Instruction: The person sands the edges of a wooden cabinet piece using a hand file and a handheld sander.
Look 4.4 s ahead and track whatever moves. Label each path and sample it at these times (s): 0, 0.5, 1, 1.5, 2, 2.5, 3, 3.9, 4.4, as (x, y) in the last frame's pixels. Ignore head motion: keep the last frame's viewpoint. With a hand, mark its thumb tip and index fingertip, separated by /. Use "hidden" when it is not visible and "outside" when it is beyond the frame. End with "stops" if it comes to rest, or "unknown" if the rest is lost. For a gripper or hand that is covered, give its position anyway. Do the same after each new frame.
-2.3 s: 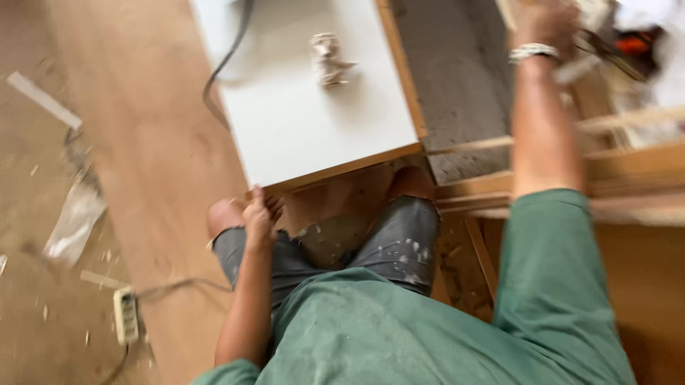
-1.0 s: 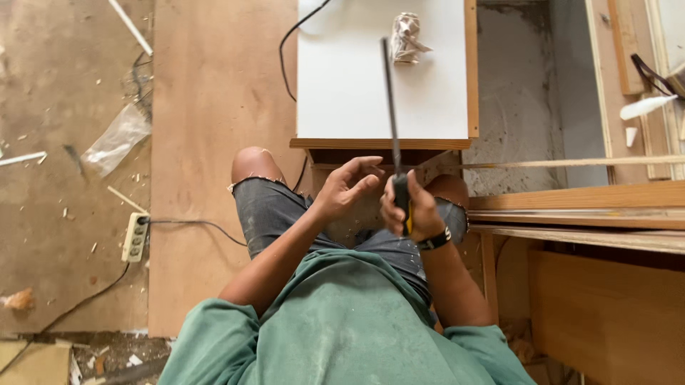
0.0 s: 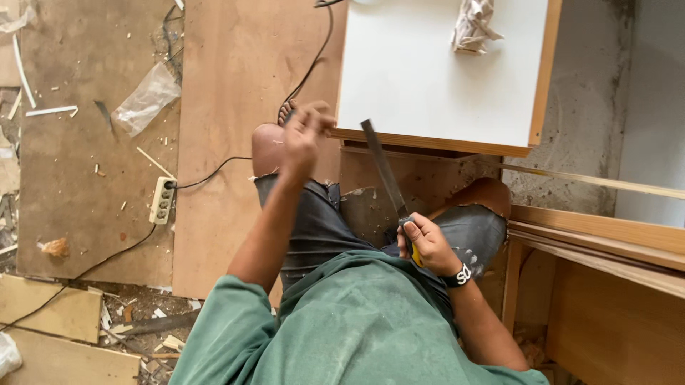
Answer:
flat metal file with black and yellow handle: (393, 189) (382, 194) (375, 172) (375, 162) (367, 153) (362, 155) (372, 149) (386, 157) (400, 127)
left hand: (318, 112)/(325, 107) (374, 170)/(369, 165) (384, 180)/(382, 168) (362, 72)/(351, 56) (386, 82)/(391, 33) (386, 88)/(391, 40) (385, 86)/(390, 38) (382, 66)/(381, 47) (382, 67)/(386, 48)
right hand: (404, 223)/(397, 234) (396, 222)/(401, 202) (389, 211)/(386, 191) (391, 203)/(390, 180) (388, 189)/(379, 169) (389, 181)/(374, 160) (397, 175)/(384, 155) (406, 179)/(398, 159) (421, 166)/(407, 145)

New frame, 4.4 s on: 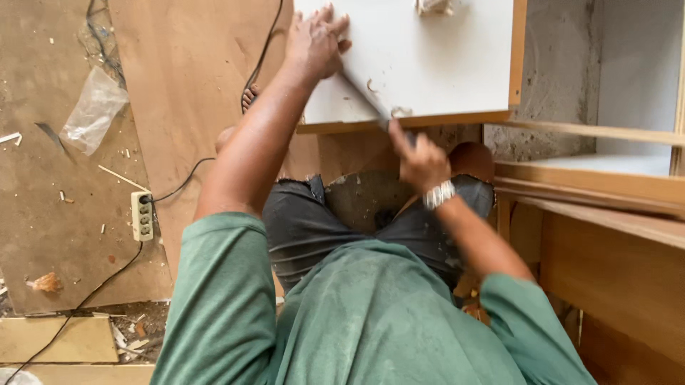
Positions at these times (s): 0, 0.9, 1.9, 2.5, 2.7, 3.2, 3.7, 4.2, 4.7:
flat metal file with black and yellow handle: (378, 111) (395, 136) (415, 104) (434, 132) (437, 107) (431, 103) (463, 104) (450, 102) (462, 126)
left hand: (348, 46)/(347, 22) (416, 47)/outside (412, 61)/outside (422, 53)/outside (408, 30)/outside (409, 15)/outside (414, 46)/(386, 18) (421, 46)/(383, 21) (423, 46)/(384, 20)
right hand: (407, 149)/(389, 130) (424, 161)/(414, 145) (448, 143)/(426, 118) (461, 157)/(453, 140) (466, 141)/(453, 121) (463, 137)/(448, 114) (484, 143)/(474, 120) (469, 140)/(467, 118) (479, 148)/(478, 128)

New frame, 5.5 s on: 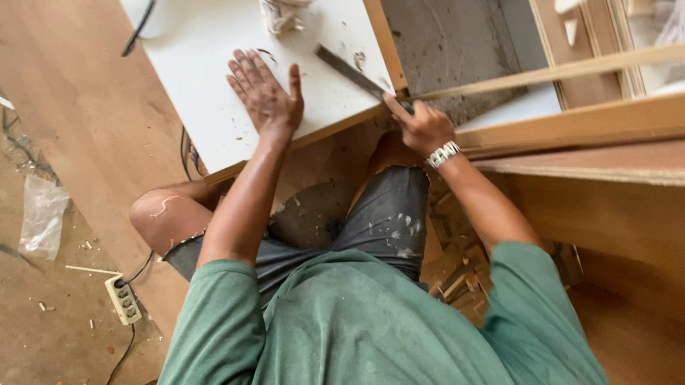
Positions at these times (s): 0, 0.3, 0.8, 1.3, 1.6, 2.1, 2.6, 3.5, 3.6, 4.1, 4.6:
flat metal file with black and yellow handle: (370, 88) (367, 85) (374, 94) (377, 90) (377, 99) (380, 82) (412, 74) (456, 128) (458, 130) (457, 135) (425, 148)
left hand: (296, 69)/(250, 54) (295, 68)/(249, 53) (291, 62)/(246, 47) (293, 64)/(248, 49) (290, 66)/(245, 51) (297, 68)/(252, 54) (342, 87)/(313, 53) (397, 95)/(412, 86) (384, 105)/(403, 97) (380, 104)/(389, 101) (419, 126)/(408, 106)
right hand: (410, 118)/(387, 101) (404, 112)/(385, 96) (412, 115)/(388, 96) (407, 117)/(398, 96) (401, 121)/(389, 101) (398, 121)/(391, 99) (409, 118)/(414, 95) (450, 167)/(456, 148) (451, 169)/(456, 150) (450, 174)/(457, 155) (435, 181)/(433, 159)

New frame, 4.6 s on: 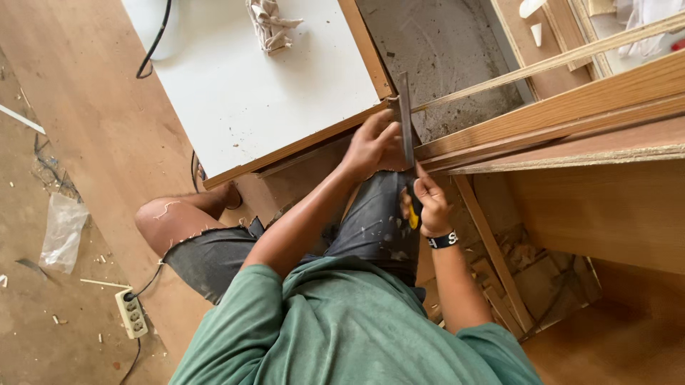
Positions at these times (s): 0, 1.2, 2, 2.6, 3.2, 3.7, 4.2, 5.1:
flat metal file with black and yellow handle: (408, 150) (367, 96) (372, 92) (349, 131) (261, 177) (253, 174) (249, 177) (230, 161)
left hand: (400, 129)/(391, 112) (337, 141)/(323, 111) (347, 142)/(330, 113) (335, 165)/(326, 152) (267, 203)/(242, 187) (237, 141)/(245, 119) (232, 142)/(246, 124) (228, 135)/(233, 117)
right hand: (419, 181)/(417, 161) (376, 130)/(373, 106) (381, 126)/(378, 103) (354, 164)/(347, 159) (266, 199)/(260, 190) (254, 190)/(262, 162) (245, 201)/(256, 171) (226, 188)/(244, 161)

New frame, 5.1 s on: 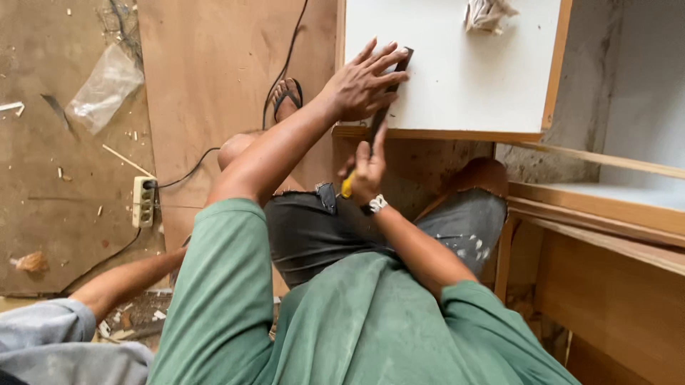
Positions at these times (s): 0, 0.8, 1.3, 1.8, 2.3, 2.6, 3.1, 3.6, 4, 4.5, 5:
flat metal file with black and yellow handle: (378, 122) (369, 139) (368, 134) (371, 136) (363, 155) (363, 151) (412, 154) (462, 152) (477, 150) (510, 131) (512, 133)
white laminated panel with wood edging: (447, 60) (447, 60) (447, 60) (447, 60) (447, 60) (447, 60) (447, 60) (447, 60) (460, 42) (462, 59) (469, 57)
left hand: (394, 98)/(406, 81) (396, 111)/(414, 80) (404, 109)/(411, 58) (358, 181)/(342, 171) (342, 192)/(330, 189) (339, 191)/(327, 190) (376, 197)/(370, 188) (369, 129)/(344, 107) (368, 128)/(344, 119) (360, 116)/(346, 117) (369, 117)/(357, 126)
right hand: (364, 148)/(386, 128) (352, 158)/(373, 140) (354, 158)/(377, 136) (366, 156)/(370, 139) (386, 107)/(405, 97) (393, 105)/(410, 98) (373, 181)/(371, 171) (440, 178)/(434, 174) (450, 171)/(446, 169) (474, 126)/(475, 138) (477, 125)/(495, 137)

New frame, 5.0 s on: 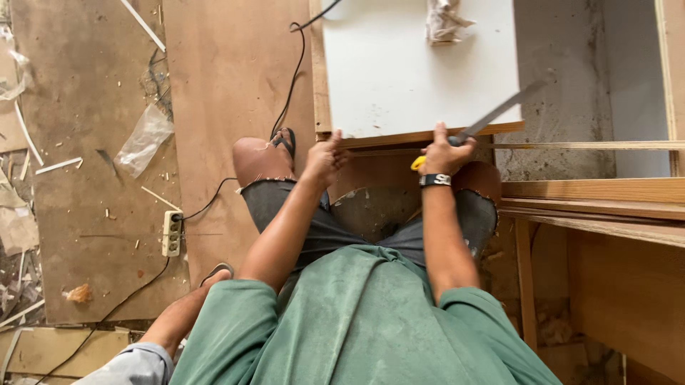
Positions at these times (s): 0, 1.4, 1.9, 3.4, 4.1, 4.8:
flat metal file with black and yellow handle: (477, 126) (396, 153) (386, 136) (468, 174) (443, 181) (371, 162)
white laminated panel with wood edging: (422, 64) (447, 82) (450, 90) (453, 85) (453, 90) (443, 94)
left hand: (339, 126)/(335, 138) (416, 127)/(428, 109) (401, 124)/(422, 100) (425, 190)/(429, 145) (374, 148)/(356, 147) (368, 116)/(368, 92)
right hand: (442, 122)/(464, 133) (387, 170)/(403, 153) (372, 169)/(389, 150) (452, 200)/(472, 182) (438, 210)/(450, 191) (368, 198)/(377, 176)

